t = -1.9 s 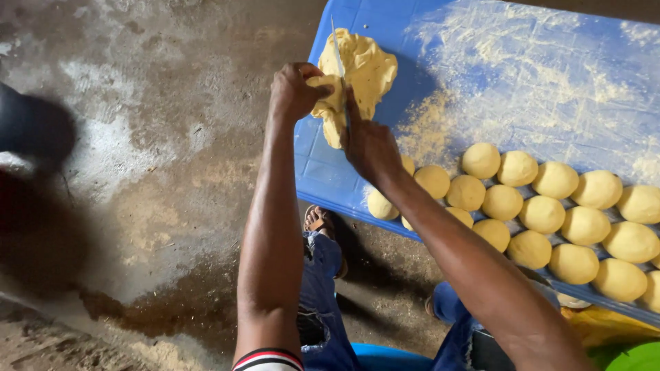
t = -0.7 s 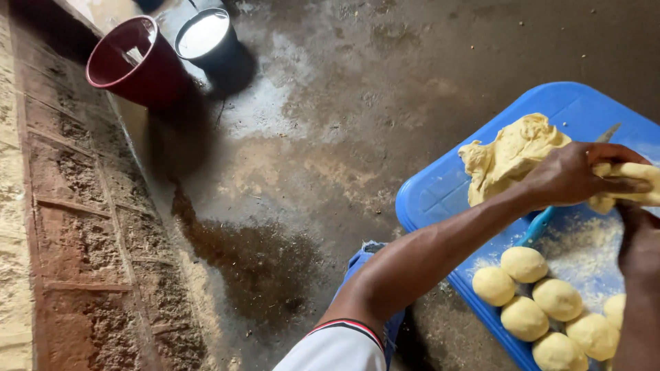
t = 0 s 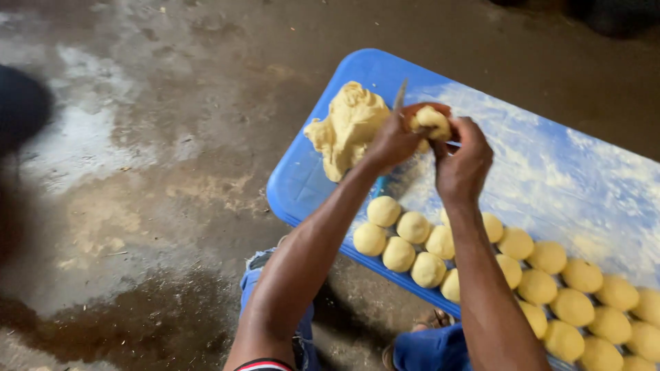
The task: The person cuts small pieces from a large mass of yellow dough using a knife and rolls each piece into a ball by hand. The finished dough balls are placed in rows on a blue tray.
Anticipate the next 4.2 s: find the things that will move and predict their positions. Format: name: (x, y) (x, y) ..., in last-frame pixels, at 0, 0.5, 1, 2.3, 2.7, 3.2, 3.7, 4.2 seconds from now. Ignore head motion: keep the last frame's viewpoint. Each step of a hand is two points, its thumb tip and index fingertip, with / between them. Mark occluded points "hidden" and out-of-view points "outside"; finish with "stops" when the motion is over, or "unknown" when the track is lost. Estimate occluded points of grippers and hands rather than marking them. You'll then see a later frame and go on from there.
small yellow dough ball: (431, 124) (449, 124) (450, 108) (437, 117) (443, 125) (437, 119) (434, 116) (434, 121)
left hand: (436, 127)/(444, 106) (451, 132)/(475, 104) (444, 121)/(467, 83) (441, 116)/(454, 96) (449, 124)/(449, 103) (444, 117)/(442, 99) (441, 116)/(438, 99) (447, 117)/(445, 108)
right hand: (430, 135)/(444, 125) (445, 130)/(463, 119) (450, 126)/(462, 115) (445, 129)/(457, 118) (449, 122)/(463, 113) (444, 121)/(457, 111) (444, 121)/(454, 112) (444, 118)/(459, 118)

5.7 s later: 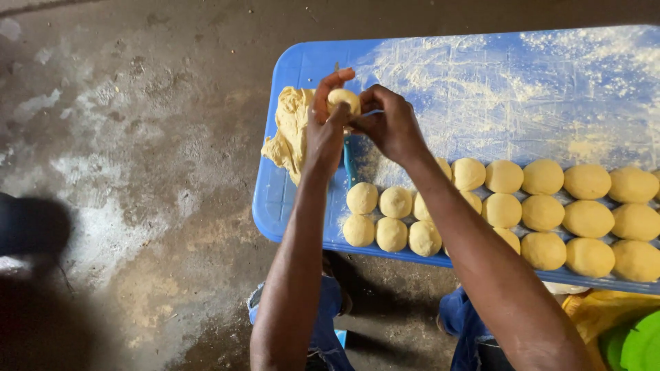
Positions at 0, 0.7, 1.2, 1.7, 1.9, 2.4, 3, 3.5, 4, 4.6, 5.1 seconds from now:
small yellow dough ball: (343, 104) (355, 105) (306, 91) (324, 99) (347, 99) (362, 92) (370, 96) (341, 103) (374, 101) (391, 163) (399, 174)
left hand: (346, 107)/(348, 77) (369, 97)/(363, 82) (309, 88)/(298, 76) (323, 96)/(323, 82) (350, 95)/(351, 79) (364, 89)/(366, 69) (371, 96)/(368, 70) (313, 80)/(340, 75) (376, 103)/(372, 78) (388, 159)/(382, 149) (398, 165)/(384, 143)
right hand: (349, 114)/(358, 104) (365, 99)/(374, 95) (339, 147)/(338, 136) (354, 110)/(357, 114) (355, 110)/(362, 98) (372, 104)/(378, 95) (370, 99)/(381, 89) (358, 118)/(363, 91) (369, 113)/(383, 77) (434, 77)/(438, 68) (413, 82)/(418, 81)

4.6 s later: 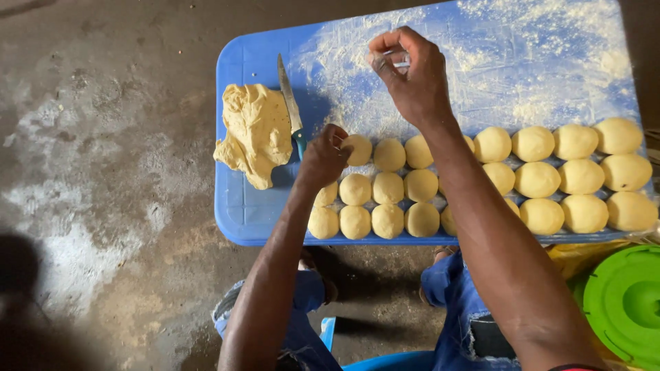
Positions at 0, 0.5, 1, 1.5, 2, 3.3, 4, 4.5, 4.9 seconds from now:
knife with blue handle: (293, 111) (293, 111) (297, 118) (300, 110) (291, 171) (261, 145) (253, 181) (264, 137) (261, 121)
large mass of yellow dough: (254, 132) (254, 132) (257, 131) (247, 136) (241, 148) (238, 144) (231, 142) (246, 136) (243, 139)
small yellow dough ball: (356, 149) (364, 160) stops
small yellow dough ball: hidden hidden hidden hidden hidden hidden (173, 101) (220, 139) (216, 118)
left hand: (350, 147)/(343, 137) (359, 152)/(343, 131) (277, 140)/(249, 102) (277, 105)/(261, 92) (200, 111)/(189, 101) (250, 127)/(226, 101) (177, 94)/(161, 91) (233, 144)/(223, 127) (224, 116)/(216, 113)
right hand: (374, 56)/(377, 46) (355, 65)/(361, 62) (301, 122)/(314, 117) (311, 119)/(318, 97) (291, 177)/(290, 145) (263, 166)/(264, 130) (252, 197)/(248, 163) (262, 158)/(264, 122) (254, 143)/(258, 104)

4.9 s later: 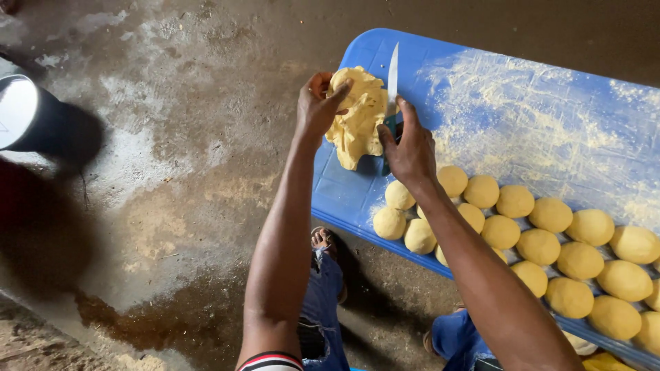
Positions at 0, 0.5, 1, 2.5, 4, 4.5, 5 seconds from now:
knife with blue handle: (392, 105) (371, 98) (351, 158) (373, 114) stops
small yellow dough ball: (342, 88) (349, 98) (304, 56) (411, 99) (440, 106) (429, 102) (426, 106)
left hand: (353, 88)/(342, 83) (358, 101)/(345, 88) (303, 55)/(294, 54) (425, 101)/(421, 75) (444, 116)/(438, 90) (436, 105)/(433, 84) (432, 107)/(432, 86)
right hand: (377, 122)/(400, 89) (371, 128)/(381, 100) (349, 177)/(363, 143) (424, 119)/(427, 111) (435, 108)/(451, 96) (427, 107)/(444, 98) (426, 109)/(441, 98)

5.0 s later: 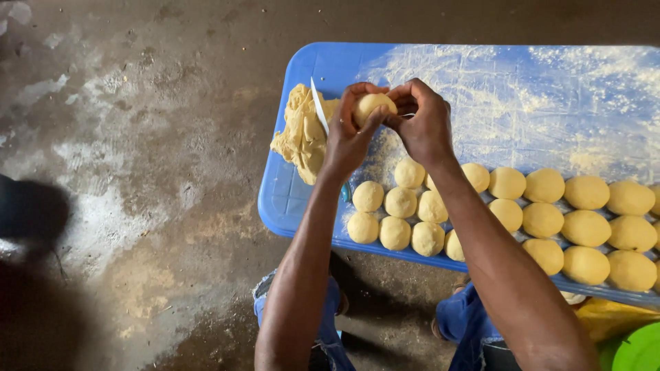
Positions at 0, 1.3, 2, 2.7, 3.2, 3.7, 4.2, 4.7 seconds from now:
knife with blue handle: (326, 128) (326, 128) (326, 128) (326, 128) (326, 128) (326, 128) (326, 128) (296, 135)
large mass of yellow dough: (303, 132) (303, 132) (303, 132) (303, 132) (303, 132) (303, 132) (318, 125) (306, 121)
small yellow dough ball: (374, 109) (367, 105) (385, 111) (351, 113) (371, 129) (370, 167) stops
left hand: (380, 110)/(375, 90) (369, 102)/(368, 82) (395, 120)/(396, 92) (325, 86)/(353, 76) (375, 129)/(370, 111) (374, 167)/(364, 154) (316, 124)/(306, 110) (292, 133)/(273, 129)
right hand: (375, 112)/(387, 99) (381, 116)/(390, 103) (392, 119)/(398, 107) (366, 138)/(379, 101) (379, 123)/(385, 103) (389, 106)/(395, 99) (340, 154)/(350, 150) (304, 157)/(311, 122)

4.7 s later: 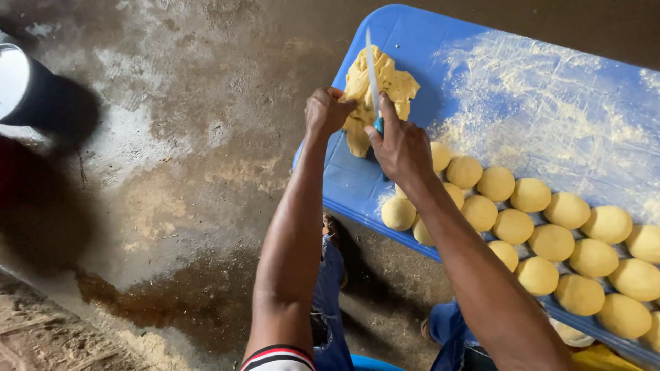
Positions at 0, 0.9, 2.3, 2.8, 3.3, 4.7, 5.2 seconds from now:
knife with blue handle: (375, 106) (379, 145) (425, 144) stops
small yellow dough ball: hidden hidden (444, 90) (433, 103) (430, 97) (432, 100) (445, 99)
left hand: (355, 105)/(336, 98) (358, 164)/(341, 142) (438, 107)/(435, 78) (437, 101)/(457, 70) (430, 95)/(443, 61) (441, 96)/(443, 75) (443, 106)/(453, 83)
right hand: (368, 132)/(385, 98) (370, 163)/(380, 124) (442, 106)/(457, 94) (433, 123)/(439, 107) (433, 115)/(447, 97) (444, 114)/(460, 97) (449, 115)/(460, 92)

